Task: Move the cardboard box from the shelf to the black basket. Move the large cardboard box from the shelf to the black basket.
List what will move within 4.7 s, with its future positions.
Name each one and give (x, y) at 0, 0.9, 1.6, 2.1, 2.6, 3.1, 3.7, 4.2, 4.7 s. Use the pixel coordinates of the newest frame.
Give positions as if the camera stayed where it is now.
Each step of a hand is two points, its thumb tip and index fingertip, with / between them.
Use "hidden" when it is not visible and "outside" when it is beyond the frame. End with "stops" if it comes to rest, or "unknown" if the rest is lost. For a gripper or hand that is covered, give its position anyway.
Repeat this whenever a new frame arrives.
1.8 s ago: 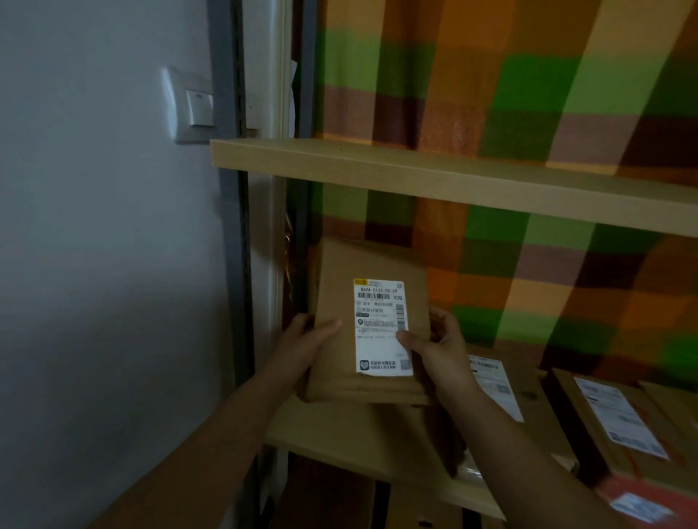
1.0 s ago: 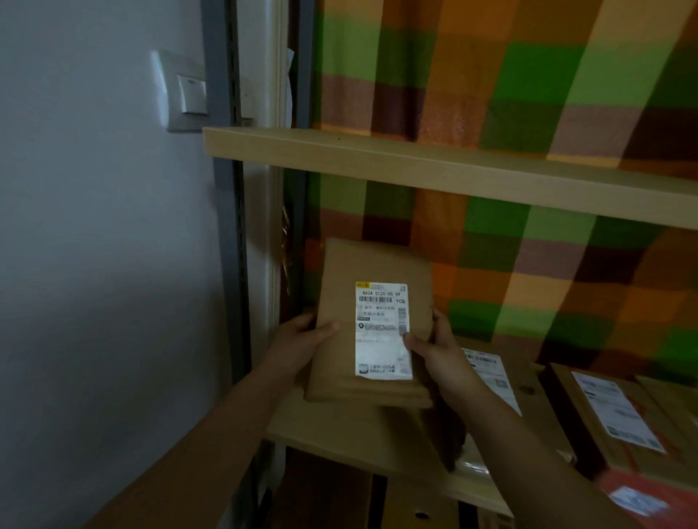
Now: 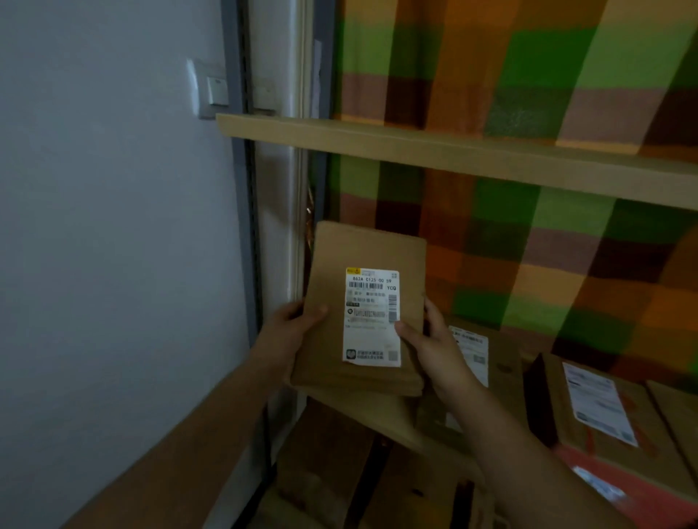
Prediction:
small flat cardboard box with yellow-cornered label: (363, 308) outside hidden outside outside outside outside hidden hidden

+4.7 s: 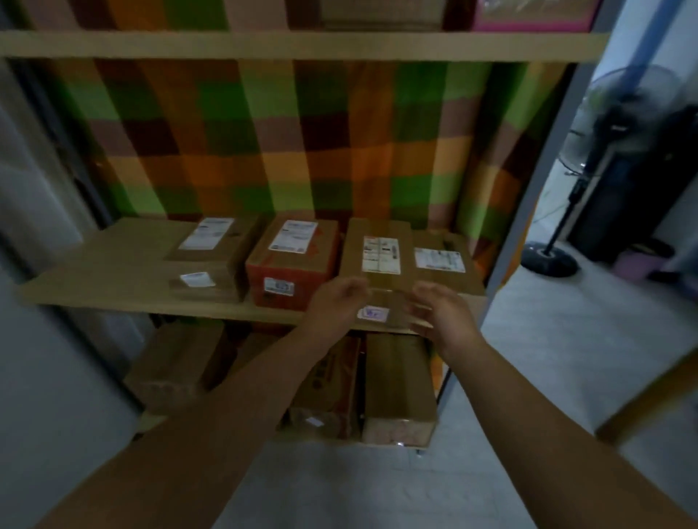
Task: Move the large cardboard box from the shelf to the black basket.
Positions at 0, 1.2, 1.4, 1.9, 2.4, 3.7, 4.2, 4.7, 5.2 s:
large taped cardboard box with red smiley and characters: (399, 387) (399, 397) (399, 400) (400, 384) (394, 385) (405, 387) (395, 387) (386, 396) (384, 385)
left hand: (369, 287)/(375, 283) (377, 402)/(368, 408) (374, 400)/(373, 404) (373, 428)/(370, 406) (361, 417)/(357, 401) (394, 434)/(380, 398) (368, 408)/(366, 393) (397, 440)/(364, 396) (395, 434)/(364, 394)
right hand: (413, 287)/(409, 284) (441, 412)/(433, 418) (439, 410)/(431, 410) (435, 423)/(427, 418) (428, 423)/(419, 414) (430, 413)/(429, 415) (419, 416)/(421, 404) (398, 427)/(416, 396) (413, 415)/(408, 419)

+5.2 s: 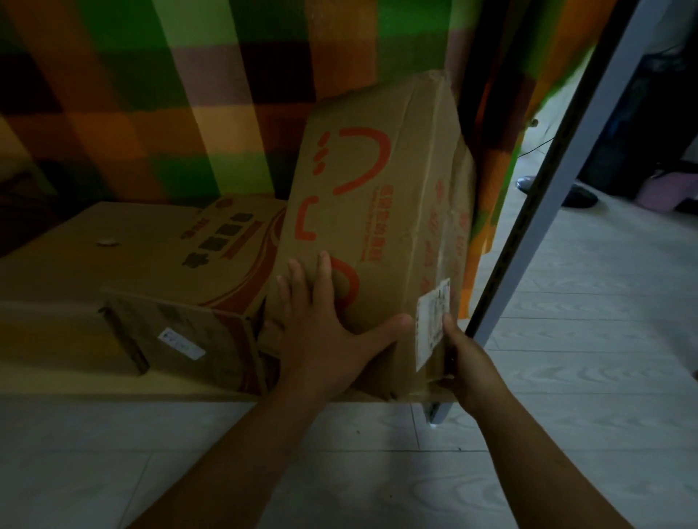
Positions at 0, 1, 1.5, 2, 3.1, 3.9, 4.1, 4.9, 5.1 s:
large taped cardboard box with red smiley and characters: (373, 238) (416, 230) (410, 231) (407, 249) (406, 243) (434, 115) (474, 40) hidden hidden
left hand: (414, 319)/(321, 242) (338, 332)/(329, 259) (347, 289)/(325, 259) (349, 286)/(327, 269) (350, 282)/(328, 266) (355, 150)/(326, 134) (370, 34)/(326, 35) unknown
right hand: (438, 313)/(426, 327) (453, 339)/(495, 271) (466, 315)/(493, 260) (470, 306)/(491, 260) (467, 301)/(492, 251) (517, 184)/(537, 133) (601, 80)/(595, 45) unknown

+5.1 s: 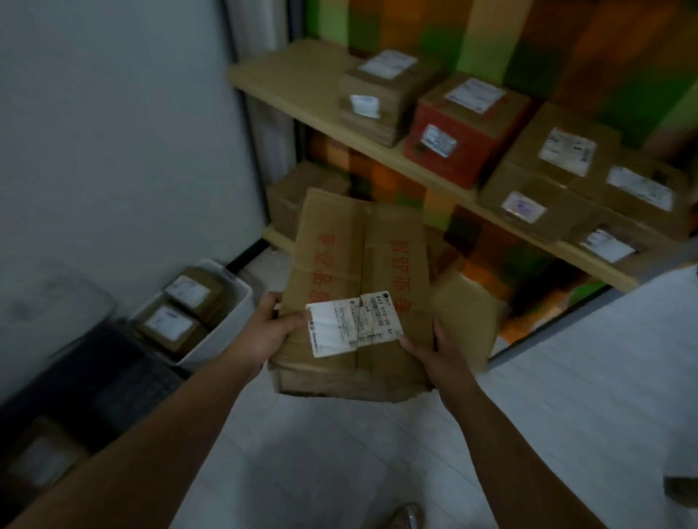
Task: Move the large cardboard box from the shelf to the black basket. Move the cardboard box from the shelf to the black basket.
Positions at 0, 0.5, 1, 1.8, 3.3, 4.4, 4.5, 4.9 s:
large taped cardboard box with red smiley and characters: (354, 294) (9, 335) outside (56, 389) (85, 393) (85, 393) hidden hidden
left hand: (314, 310)/(300, 298) outside outside (31, 436)/(22, 441) (74, 407)/(67, 419) (351, 209)/(346, 209) (375, 207)/(370, 209) (400, 233)/(395, 230)
right hand: (397, 335)/(413, 304) (82, 354)/(114, 297) outside (99, 388)/(110, 357) (110, 378)/(130, 352) (398, 244)/(409, 244) (419, 252)/(433, 254) (437, 276)/(451, 281)

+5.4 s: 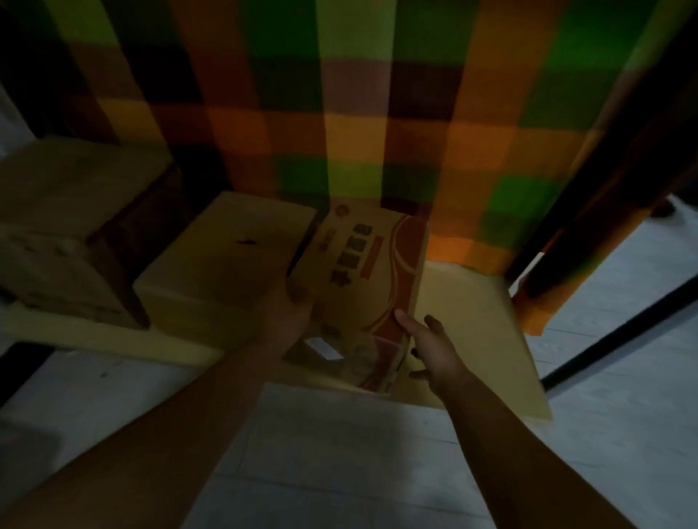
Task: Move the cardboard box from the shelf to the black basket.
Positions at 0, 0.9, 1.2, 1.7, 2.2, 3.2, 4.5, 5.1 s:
cardboard bread box with red swoosh print: (354, 292) (428, 274) (418, 277) (398, 273) (397, 281) (416, 265) (393, 267) (424, 281)
left hand: (313, 288)/(294, 280) (353, 330)/(347, 287) (358, 308)/(354, 289) (348, 295)/(334, 280) (327, 288)/(331, 282) (382, 323)/(356, 273) (361, 323)/(336, 271) (373, 294)/(368, 288)
right hand: (392, 305)/(420, 313) (449, 373)/(465, 321) (452, 370)/(459, 316) (468, 326)/(457, 305) (465, 335)/(459, 309) (484, 315)/(473, 304) (426, 333)/(429, 325) (455, 342)/(461, 321)

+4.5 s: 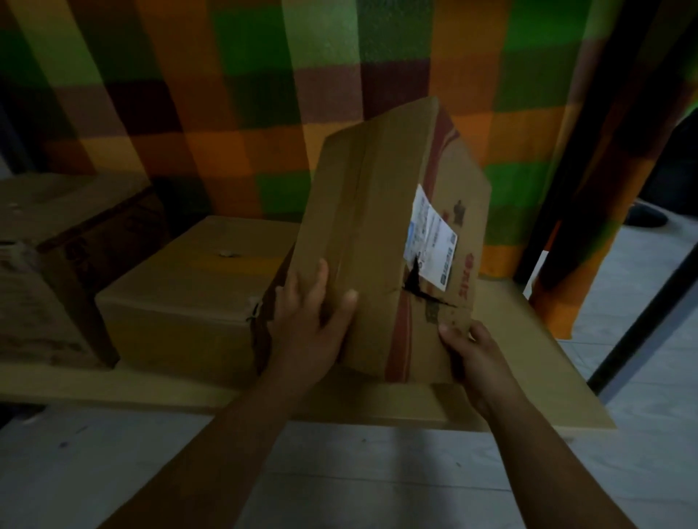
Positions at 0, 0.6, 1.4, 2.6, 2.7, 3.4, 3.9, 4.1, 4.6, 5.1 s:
cardboard bread box with red swoosh print: (387, 245) (425, 250) (418, 246) (429, 239) (415, 219) hidden hidden hidden hidden hidden
left hand: (355, 293)/(323, 253) (367, 268)/(362, 270) (339, 251)/(354, 254) (361, 264)/(360, 259) (350, 243)/(346, 237) unknown
right hand: (438, 324)/(441, 317) (474, 314)/(476, 291) (488, 271)/(467, 264) (508, 264)/(479, 260) (497, 239)/(467, 240) outside unknown

